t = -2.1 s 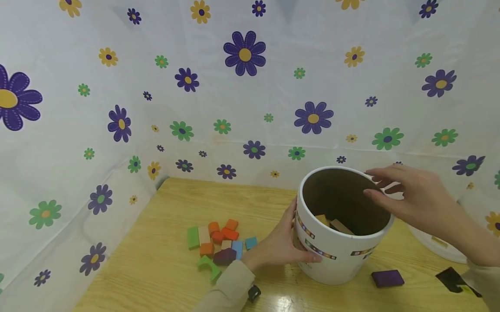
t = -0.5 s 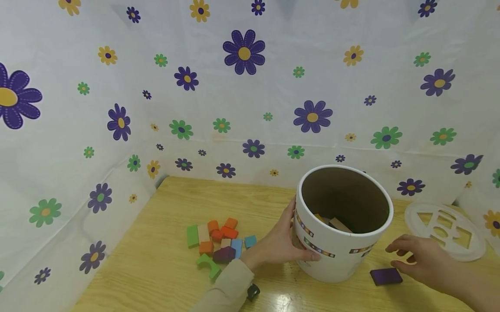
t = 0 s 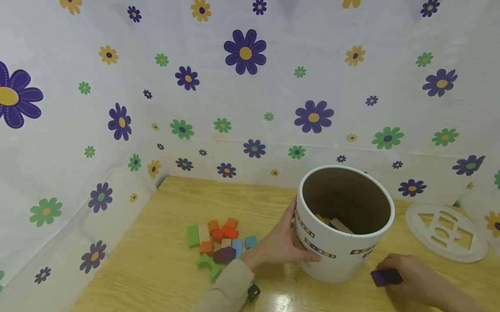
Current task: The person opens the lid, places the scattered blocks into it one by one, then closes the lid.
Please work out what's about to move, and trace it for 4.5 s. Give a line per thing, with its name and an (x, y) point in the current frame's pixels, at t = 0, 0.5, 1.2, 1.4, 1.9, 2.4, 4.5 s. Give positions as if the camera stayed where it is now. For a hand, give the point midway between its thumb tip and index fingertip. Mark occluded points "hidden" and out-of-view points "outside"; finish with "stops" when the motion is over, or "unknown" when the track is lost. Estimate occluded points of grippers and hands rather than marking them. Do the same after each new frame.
purple rectangular block: (386, 277) (400, 250) (388, 173) (376, 171) (368, 170) hidden hidden
left hand: (298, 218) (299, 217) (301, 218) (301, 218) (301, 218) (300, 218) (256, 252)
right hand: (365, 272) (378, 246) (370, 176) (359, 174) (351, 173) (358, 174) (346, 229)

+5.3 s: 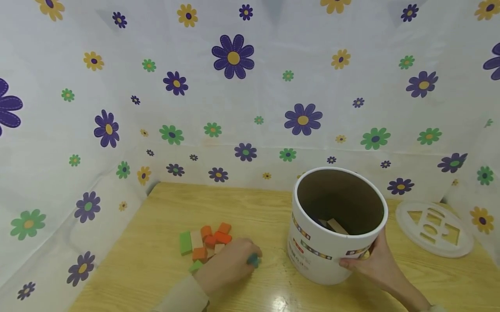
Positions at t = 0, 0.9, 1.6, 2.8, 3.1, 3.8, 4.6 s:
teal triangular block: (253, 260) (266, 178) (328, 182) hidden hidden hidden hidden
left hand: (250, 257) (263, 180) (320, 183) (294, 178) (263, 203) (226, 255) (224, 258)

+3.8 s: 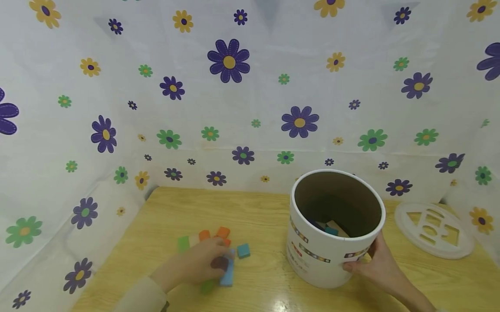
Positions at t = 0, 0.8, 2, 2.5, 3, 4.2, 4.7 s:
rounded purple block: (220, 263) (220, 264) (254, 218) (271, 189) (302, 184) hidden hidden
left hand: (224, 259) (222, 262) (251, 218) (267, 191) (295, 187) (322, 185) (252, 225)

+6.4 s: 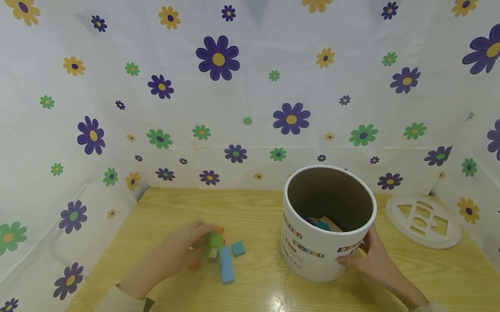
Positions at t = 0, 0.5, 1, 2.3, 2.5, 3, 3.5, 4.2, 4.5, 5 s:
green arch block: (214, 240) (232, 209) (279, 193) (326, 192) (315, 218) stops
teal cube block: (237, 249) (237, 249) (237, 249) (237, 249) (237, 249) (237, 249) (237, 249) (239, 246) (240, 243) (237, 219)
left hand: (210, 235) (227, 208) (269, 192) (315, 184) (309, 180) (262, 194) (240, 237) (235, 246) (236, 244) (241, 223)

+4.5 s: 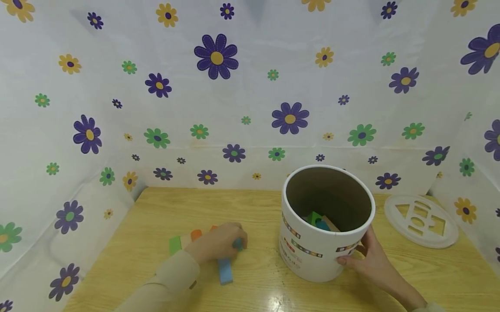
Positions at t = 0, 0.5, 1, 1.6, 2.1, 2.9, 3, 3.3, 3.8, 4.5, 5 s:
teal cube block: (238, 244) (235, 219) (241, 196) (275, 183) (304, 184) hidden hidden hidden hidden hidden hidden
left hand: (234, 245) (239, 223) (238, 200) (270, 188) (298, 188) (278, 184) (264, 188) (233, 203) (201, 239) (196, 260) (198, 261)

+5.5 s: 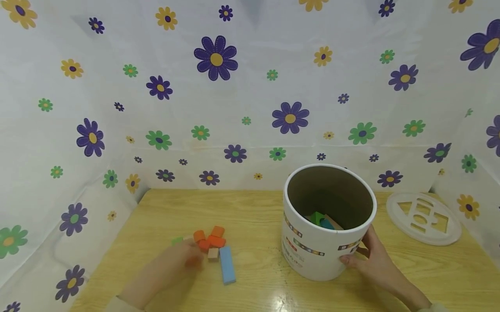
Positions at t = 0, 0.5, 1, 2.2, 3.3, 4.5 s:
orange cube block: (193, 261) (206, 230) (241, 204) (302, 184) hidden hidden
left hand: (200, 258) (209, 231) (240, 209) (297, 190) (313, 184) (226, 261)

